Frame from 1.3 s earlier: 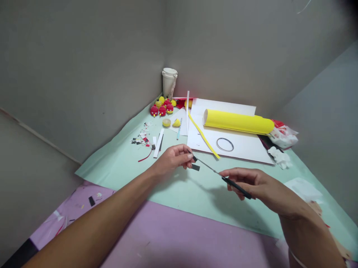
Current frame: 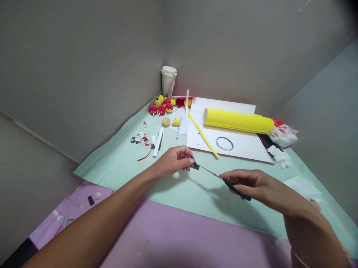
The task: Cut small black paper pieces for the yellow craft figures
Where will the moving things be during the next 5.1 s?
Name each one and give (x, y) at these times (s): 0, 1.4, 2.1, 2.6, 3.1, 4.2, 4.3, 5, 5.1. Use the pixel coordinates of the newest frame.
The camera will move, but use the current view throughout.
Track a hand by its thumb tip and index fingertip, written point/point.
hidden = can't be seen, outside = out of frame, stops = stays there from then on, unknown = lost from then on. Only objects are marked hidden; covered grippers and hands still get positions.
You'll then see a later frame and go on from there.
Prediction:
black-handled scissors: (222, 178) (222, 178) (222, 177) (223, 176) (223, 175) (223, 174) (223, 174) (215, 173) (215, 173)
small black paper piece: (195, 164) (196, 164) (196, 163) (195, 160) (196, 161) (197, 158) (197, 157) (190, 156) (191, 157)
left hand: (196, 161)/(193, 161) (196, 162)/(194, 162) (196, 161)/(194, 161) (195, 159)/(193, 158) (196, 159)/(194, 159) (197, 158)/(193, 157) (197, 157)/(193, 156) (191, 149)/(189, 160) (192, 151)/(188, 161)

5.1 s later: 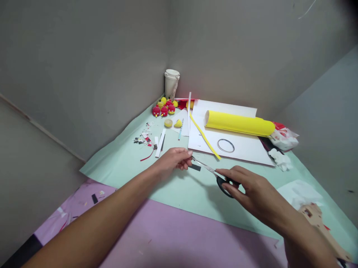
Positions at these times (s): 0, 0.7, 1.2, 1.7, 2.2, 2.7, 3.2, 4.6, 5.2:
small black paper piece: (194, 158) (192, 154) (191, 154) (191, 155) (189, 154) (189, 155) (190, 155) (191, 151) (191, 151)
left hand: (194, 152)/(190, 161) (191, 149)/(190, 157) (192, 150)/(190, 158) (191, 150)/(190, 159) (190, 150)/(189, 154) (191, 151)/(190, 154) (191, 151)/(189, 154) (190, 151)/(188, 151) (191, 153)/(189, 154)
right hand: (225, 185)/(215, 173) (221, 181)/(213, 168) (222, 180)/(213, 168) (221, 181)/(213, 169) (220, 181)/(211, 169) (219, 180)/(211, 169) (220, 181)/(211, 170) (217, 178)/(209, 167) (218, 178)/(211, 166)

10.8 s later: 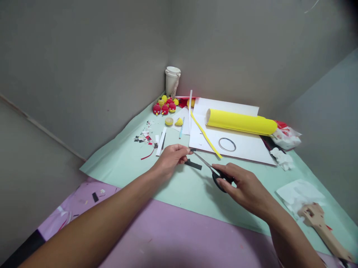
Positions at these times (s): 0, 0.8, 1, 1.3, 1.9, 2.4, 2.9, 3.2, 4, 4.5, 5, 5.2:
black-handled scissors: (213, 170) (213, 170) (213, 170) (213, 170) (213, 170) (213, 163) (204, 169) (205, 168) (208, 168) stops
small black paper piece: (193, 150) (193, 149) (193, 149) (193, 149) (193, 149) (195, 156) (197, 159) (201, 164) (206, 171) stops
left hand: (191, 152)/(190, 153) (191, 152)/(190, 153) (192, 152)/(190, 153) (192, 152)/(190, 153) (191, 152)/(190, 153) (194, 159)/(194, 155) (197, 160)/(197, 159) (201, 164)/(201, 164) (208, 172)/(205, 169) (208, 173)/(204, 170) (208, 169)/(204, 169) (207, 167)/(204, 171)
right hand: (221, 180)/(211, 169) (221, 180)/(212, 170) (221, 181)/(212, 170) (220, 180)/(211, 170) (220, 181)/(212, 170) (215, 172)/(211, 160) (208, 175)/(204, 165) (209, 170)/(206, 165) (210, 171)/(209, 173) stops

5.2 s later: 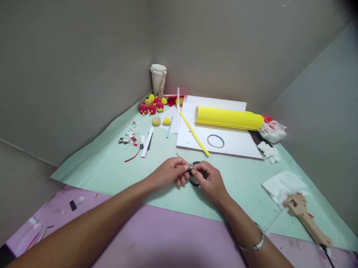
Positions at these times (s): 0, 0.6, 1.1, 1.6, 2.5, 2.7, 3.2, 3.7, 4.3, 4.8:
left hand: (191, 167)/(189, 171) (188, 175)/(188, 178) (187, 172)/(186, 175) (187, 175)/(187, 178) (190, 172)/(189, 175) (189, 169)/(188, 173) (189, 171)/(190, 175) (192, 174)/(191, 178) (188, 164)/(187, 168) (191, 165)/(187, 171)
right hand: (195, 171)/(193, 175) (195, 172)/(192, 175) (194, 172)/(191, 171) (195, 173)/(195, 178) (192, 175)/(195, 180) (192, 175)/(194, 180) (193, 175)/(197, 181) (195, 172)/(197, 178) (199, 168)/(200, 175) (199, 166)/(195, 170)

